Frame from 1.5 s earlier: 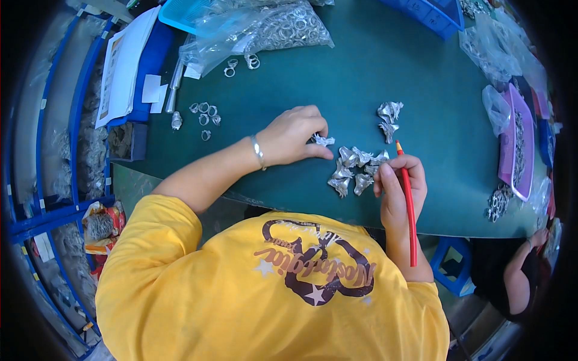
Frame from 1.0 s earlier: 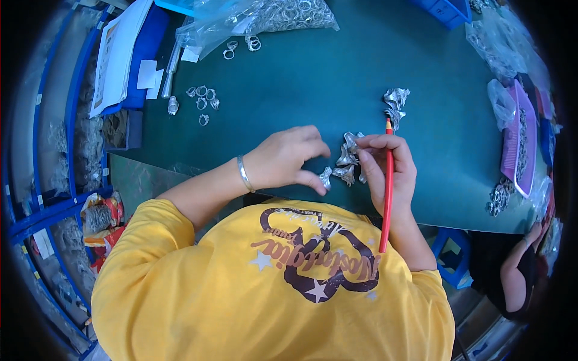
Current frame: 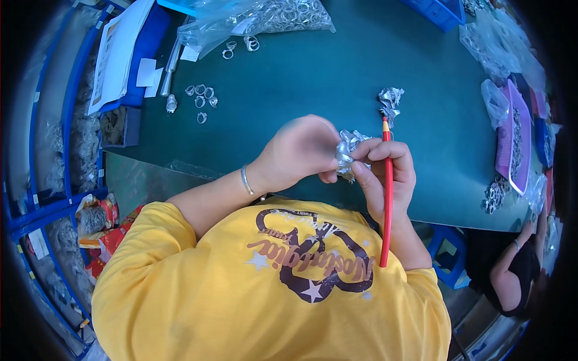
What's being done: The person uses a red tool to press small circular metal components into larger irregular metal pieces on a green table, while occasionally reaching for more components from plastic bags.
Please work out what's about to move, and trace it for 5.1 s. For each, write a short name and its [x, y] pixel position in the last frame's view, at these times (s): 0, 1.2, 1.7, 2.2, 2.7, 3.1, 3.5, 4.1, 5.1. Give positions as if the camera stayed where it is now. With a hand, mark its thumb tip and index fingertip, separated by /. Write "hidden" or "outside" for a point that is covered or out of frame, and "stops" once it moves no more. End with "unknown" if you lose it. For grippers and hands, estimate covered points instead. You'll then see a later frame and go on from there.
red grease pencil: [388, 192] [409, 210] [408, 207] [410, 206] [404, 196] [404, 195] [409, 203] [406, 192] [407, 188]
silver animal-head ring: [344, 160] [329, 161] [329, 159] [330, 165] [334, 143] [324, 86] hidden hidden hidden
silver animal-head ring: hidden [349, 141] [349, 141] [349, 141] [349, 141] [349, 141] [349, 141] [358, 139] [337, 151]
left hand: [336, 159]/[340, 142] [336, 172]/[342, 151] [333, 167]/[342, 126] [330, 169]/[346, 135] [325, 129]/[340, 124] [321, 105]/[314, 87] unknown
right hand: [354, 166]/[372, 155] [357, 169]/[365, 173] [364, 174]/[373, 176] [363, 172]/[371, 175] [393, 158]/[391, 147] [392, 154]/[387, 148] [399, 159]/[395, 154] [390, 152]/[392, 144] [389, 148]/[389, 122]

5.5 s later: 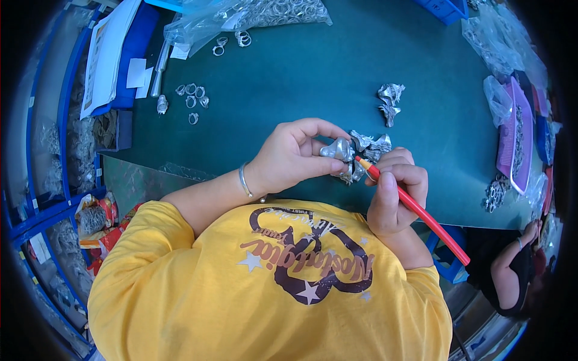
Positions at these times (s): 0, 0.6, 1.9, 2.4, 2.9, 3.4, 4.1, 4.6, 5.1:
red grease pencil: [415, 207] [410, 214] [422, 204] [427, 209] [429, 196] [380, 183] [406, 200] [402, 214] [401, 215]
silver animal-head ring: [339, 159] [339, 159] [339, 159] [339, 159] [344, 152] [342, 139] [335, 148] stops
left hand: [341, 165]/[349, 135] [339, 167]/[343, 141] [332, 143]/[348, 128] unknown
right hand: [379, 174]/[387, 172] [370, 181]/[382, 180] [394, 168]/[399, 167] [399, 171]/[402, 171] [401, 162]/[404, 160] [347, 151]/[360, 140] [373, 155]/[389, 127] [361, 173]/[374, 178] [359, 172]/[370, 179]

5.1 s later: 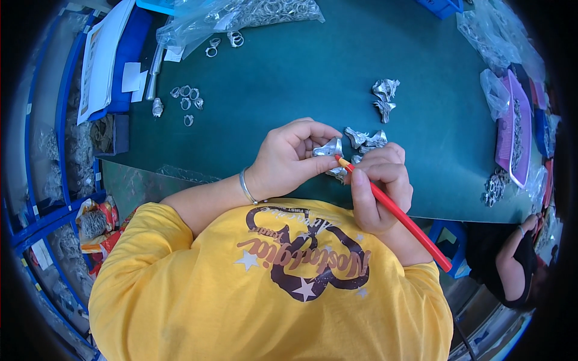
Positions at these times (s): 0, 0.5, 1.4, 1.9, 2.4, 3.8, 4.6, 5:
red grease pencil: [397, 212] [390, 182] [396, 190] [413, 195] [376, 174] [416, 201] [404, 212] [408, 215]
silver animal-head ring: [356, 137] [356, 137] [356, 137] [362, 141] [354, 136] [334, 153] [332, 158] [333, 159]
left hand: [335, 162]/[338, 138] [335, 158]/[329, 130] unknown
right hand: [354, 169]/[365, 176] [358, 146]/[363, 137] [380, 148]/[399, 152] [400, 152]/[415, 155] [357, 149]/[377, 140] [384, 172]/[386, 169] [364, 177]/[372, 176] [374, 186]/[380, 182]

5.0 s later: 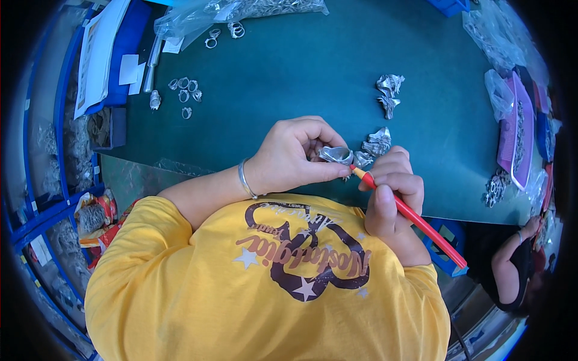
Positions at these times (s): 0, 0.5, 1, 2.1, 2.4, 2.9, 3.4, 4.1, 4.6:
red grease pencil: [411, 215] [406, 221] [382, 187] [428, 190] [416, 185] [368, 169] [367, 169] [374, 161] [417, 197]
silver animal-head ring: [336, 155] [336, 157] [341, 144] hidden hidden hidden hidden hidden hidden
silver animal-head ring: [383, 84] [383, 84] [383, 84] [383, 84] [374, 91] [329, 137] [337, 131] [332, 121] [331, 133]
silver animal-head ring: [396, 82] [396, 82] [396, 82] [396, 82] [384, 86] [343, 137] [351, 144] [358, 126] hidden
left hand: [340, 172]/[340, 152] [337, 167]/[340, 148] [347, 168]/[346, 145] [422, 55]/[409, 38] [370, 106]/[364, 100] [325, 134]/[334, 123] [332, 138]/[337, 122] [330, 132]/[331, 108] [333, 147]/[343, 124]
right hand: [377, 185]/[384, 180] [364, 182]/[371, 180] [346, 160]/[372, 148] [415, 146]/[428, 145] [399, 144]/[413, 141] [350, 142]/[361, 131] [335, 156]/[359, 140] [367, 136]/[378, 135] [378, 158]/[392, 157]

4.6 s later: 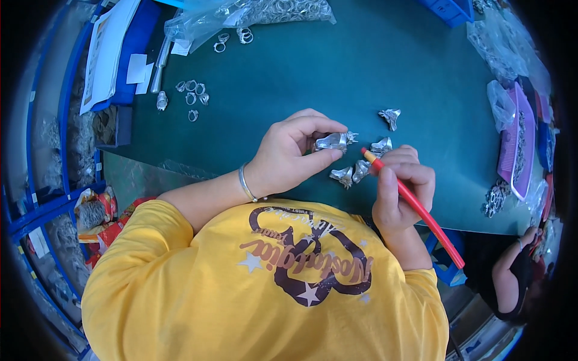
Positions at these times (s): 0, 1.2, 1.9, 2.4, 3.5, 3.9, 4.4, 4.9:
red grease pencil: [416, 205] [415, 202] [377, 191] [402, 187] [376, 184] [421, 203] stops
silver animal-head ring: [334, 141] [345, 146] [346, 154] hidden hidden hidden hidden hidden
silver animal-head ring: [390, 118] [390, 118] [390, 118] [390, 118] [347, 140] [344, 148] [343, 160] [342, 153]
left hand: [336, 154]/[345, 133] [329, 149]/[338, 140] [324, 146]/[332, 126] unknown
right hand: [379, 166]/[393, 166] [379, 163]/[390, 162] [359, 161]/[380, 157] [397, 149]/[410, 153] [358, 155]/[377, 156] [392, 172]/[394, 169] [382, 167]/[387, 170] [387, 174]/[388, 175]

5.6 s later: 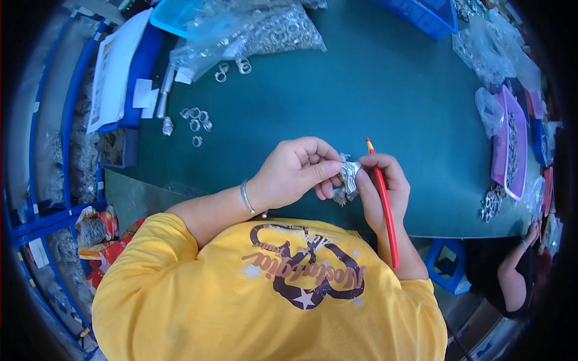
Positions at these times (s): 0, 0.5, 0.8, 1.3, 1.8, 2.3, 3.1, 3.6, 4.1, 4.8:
red grease pencil: [386, 203] [395, 205] [404, 204] [377, 193] [383, 198] [382, 202] [378, 205] [375, 204] [382, 202] [381, 202]
silver animal-head ring: [342, 160] [342, 160] [342, 160] [340, 148] [338, 164] [338, 176] [338, 174] [340, 170] [343, 169] [336, 173]
left hand: [334, 163]/[337, 161] outside [348, 30]/[335, 7] [336, 142]/[340, 139] [340, 174]/[340, 153] [345, 183]/[346, 159] [338, 185]/[340, 167] [336, 181]/[338, 159] [335, 183]/[342, 159] [342, 186]/[347, 164]
right hand: [357, 170]/[363, 160] [373, 168]/[377, 163] [382, 166]/[385, 159] [351, 168]/[363, 150] [349, 174]/[360, 156] [349, 177]/[361, 155] [353, 175]/[364, 163] [341, 184]/[362, 161] [349, 180]/[369, 159] [357, 167]/[360, 150]

